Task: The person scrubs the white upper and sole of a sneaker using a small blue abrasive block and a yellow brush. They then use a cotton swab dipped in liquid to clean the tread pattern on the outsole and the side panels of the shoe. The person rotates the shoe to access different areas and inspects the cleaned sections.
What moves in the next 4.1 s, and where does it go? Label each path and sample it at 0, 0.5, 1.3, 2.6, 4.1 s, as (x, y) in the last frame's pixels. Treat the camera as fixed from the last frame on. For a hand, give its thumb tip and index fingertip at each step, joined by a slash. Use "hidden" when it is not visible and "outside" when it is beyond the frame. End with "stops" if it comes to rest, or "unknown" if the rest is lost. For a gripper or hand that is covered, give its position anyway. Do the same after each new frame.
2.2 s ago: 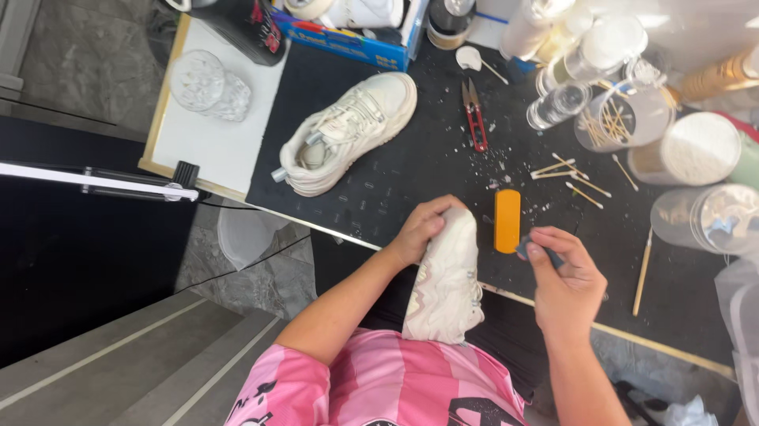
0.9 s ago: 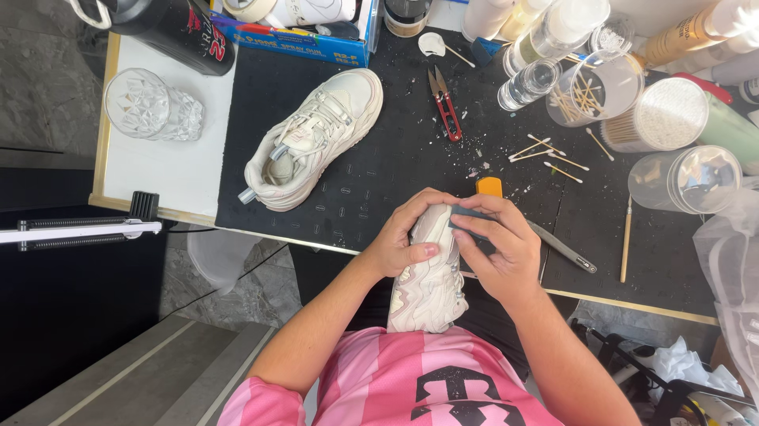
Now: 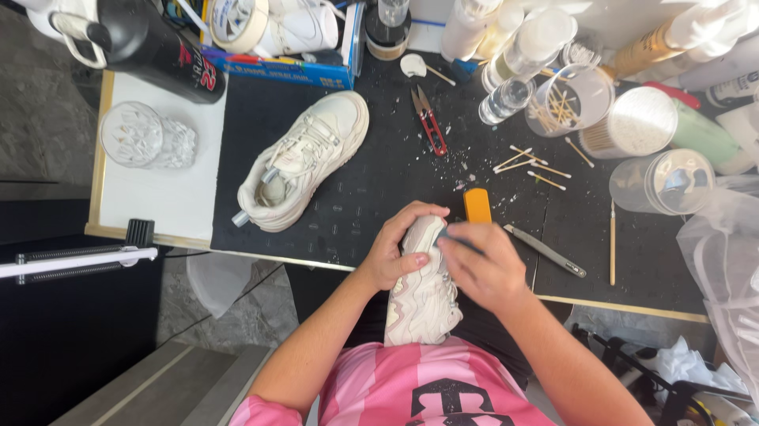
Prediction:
white sneaker with pink sole: (422, 284) (422, 287) (425, 288) (423, 292) (440, 287)
small blue abrasive block: (457, 241) hidden hidden (452, 256) (470, 234)
left hand: (427, 262)/(443, 213) (425, 263)/(444, 213) (424, 264)/(444, 213) (424, 263)/(445, 214) (421, 253)/(464, 208)
right hand: (442, 253)/(442, 243) (442, 252)/(441, 246) (445, 253)/(440, 246) (445, 259)/(440, 247) (474, 242)/(473, 230)

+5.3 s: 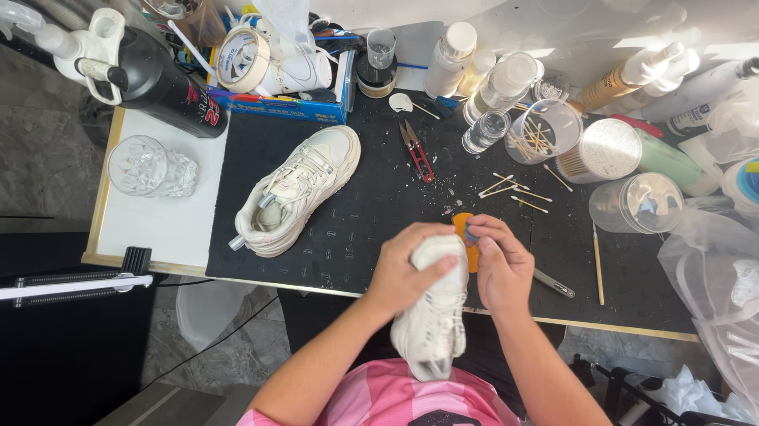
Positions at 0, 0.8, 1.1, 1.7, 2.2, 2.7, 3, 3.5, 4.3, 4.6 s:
white sneaker with pink sole: (431, 305) (421, 300) (420, 300) (419, 302) (417, 303) (418, 305) (420, 306) (416, 303) (349, 254) (350, 250)
small blue abrasive block: (471, 234) (481, 232) (483, 233) (477, 231) (482, 240) (480, 237) (488, 218) (540, 224) (559, 229) (559, 229)
grey and red utility knife: (551, 283) (551, 283) (551, 283) (551, 283) (551, 283) (551, 283) (551, 283) (551, 283) (536, 267) (498, 246)
left hand: (451, 260)/(446, 229) (438, 228)/(453, 223) (433, 226)/(449, 221) (432, 228)/(449, 223) (424, 221)/(446, 223) (426, 224)/(447, 226) (431, 227)/(448, 226) (451, 268)/(420, 213) (393, 273)/(410, 201) (411, 270)/(411, 203)
right hand: (480, 243)/(476, 231) (463, 236)/(463, 227) (460, 238)/(461, 235) (454, 233)/(454, 229) (458, 242)/(458, 239) (458, 243)/(459, 239) (465, 218)/(469, 215) (522, 238)/(535, 207) (512, 277)/(519, 262) (469, 261)/(480, 240)

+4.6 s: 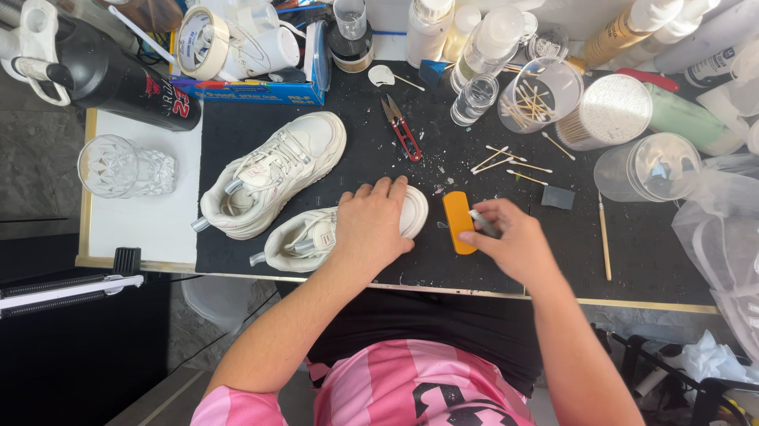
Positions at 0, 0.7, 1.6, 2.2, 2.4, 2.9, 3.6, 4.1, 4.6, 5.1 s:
white sneaker with pink sole: (340, 232) (356, 235) stops
flat yellow brush: (459, 222) (439, 243) stops
grey and red utility knife: (484, 224) (466, 207) (496, 196) (471, 207) (484, 217) stops
wooden cotton swab: (490, 157) (490, 157) (490, 157) (490, 157) (485, 161) (482, 126) (487, 105) (490, 91) (474, 174) (463, 209)
left hand: (405, 248)/(401, 179) (427, 259)/(419, 184) (427, 253)/(419, 187) stops
right hand: (467, 235)/(478, 213) (458, 215)/(459, 206) (449, 217)/(451, 216) (468, 196)/(469, 186) (498, 167)/(492, 159) (498, 140)/(501, 137) (490, 89)/(492, 84) (485, 87)/(487, 90) (498, 172)/(495, 166) (472, 207)/(470, 202)

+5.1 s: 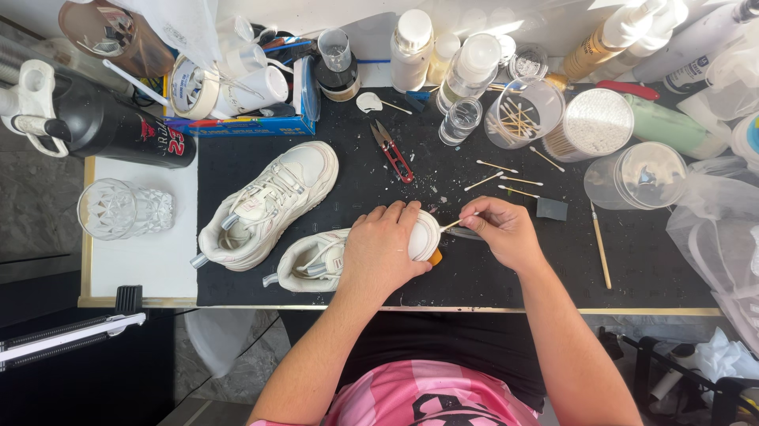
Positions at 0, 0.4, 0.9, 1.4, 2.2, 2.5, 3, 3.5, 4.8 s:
grey and red utility knife: (467, 234) (467, 234) (467, 232) (462, 222) (484, 220) (485, 222) (484, 221) (480, 220) (486, 224)
wooden cotton swab: (457, 222) (454, 223) (465, 196) stops
right hand: (466, 220)/(464, 215) (463, 219)/(460, 215) (460, 238)/(466, 220) (462, 227)/(471, 219) (447, 228)/(449, 225) stops

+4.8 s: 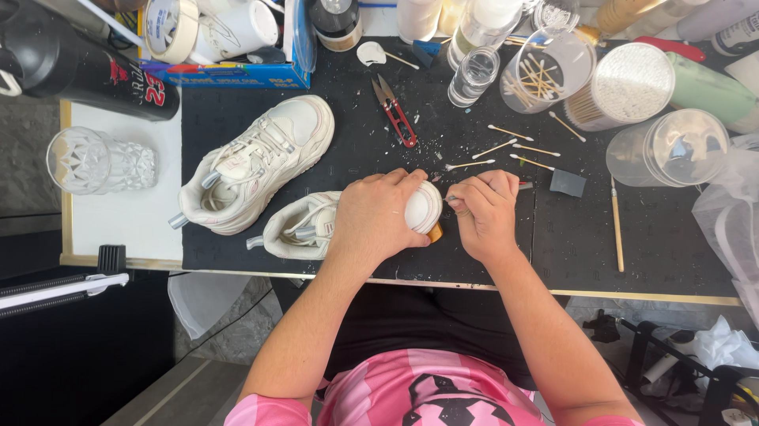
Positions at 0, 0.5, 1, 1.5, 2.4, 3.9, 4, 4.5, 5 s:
white sneaker with pink sole: (347, 221) (348, 222) (348, 222) (347, 222) (345, 223) (332, 227) (332, 227) (348, 219) (349, 221)
left hand: (423, 245)/(420, 178) (426, 247)/(422, 178) (425, 247)/(421, 178) (425, 248)/(421, 180) (435, 233)/(436, 179) (448, 189)/(434, 186) (442, 189)/(431, 184) (434, 244)/(425, 176) (436, 244)/(425, 172)
right hand: (449, 197)/(450, 199) (450, 198)/(452, 201) (449, 199)/(452, 201) (452, 202)/(452, 205) (470, 194)/(471, 189) (479, 176)/(489, 170) (477, 178)/(486, 169) (457, 190)/(456, 182) (455, 196)/(454, 193)

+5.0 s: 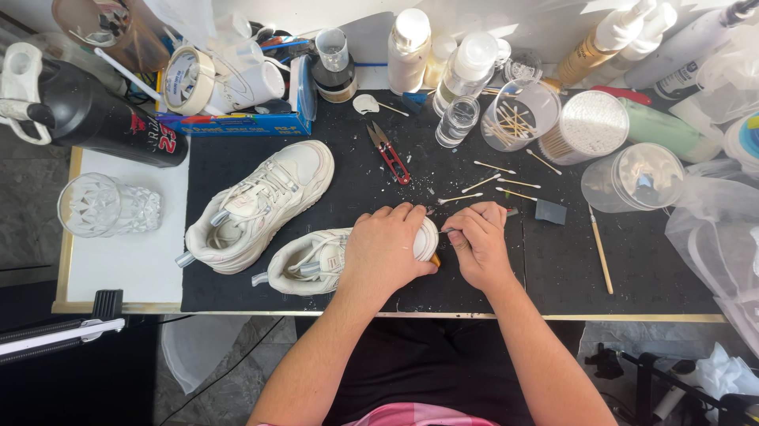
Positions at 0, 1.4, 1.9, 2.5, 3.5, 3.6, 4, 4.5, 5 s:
white sneaker with pink sole: (350, 257) (365, 242) (402, 225) (432, 215) (410, 211) (414, 213) (405, 224) (397, 231) (377, 239)
grey and red utility knife: (478, 221) (502, 238) stops
left hand: (432, 275)/(419, 209) (328, 277)/(292, 229) (309, 237)/(324, 206) (379, 287)/(351, 202) (374, 262)/(328, 184) (379, 271)/(337, 189) (365, 289)/(310, 200) (353, 294)/(294, 215) (341, 289)/(299, 221)
right hand: (447, 230)/(446, 227) (435, 242)/(434, 196) (467, 217)/(491, 177) (512, 217)/(525, 166) (490, 234)/(499, 183) (490, 240)/(501, 174) (488, 233)/(491, 178) (475, 225)/(485, 174) (453, 238)/(459, 189)

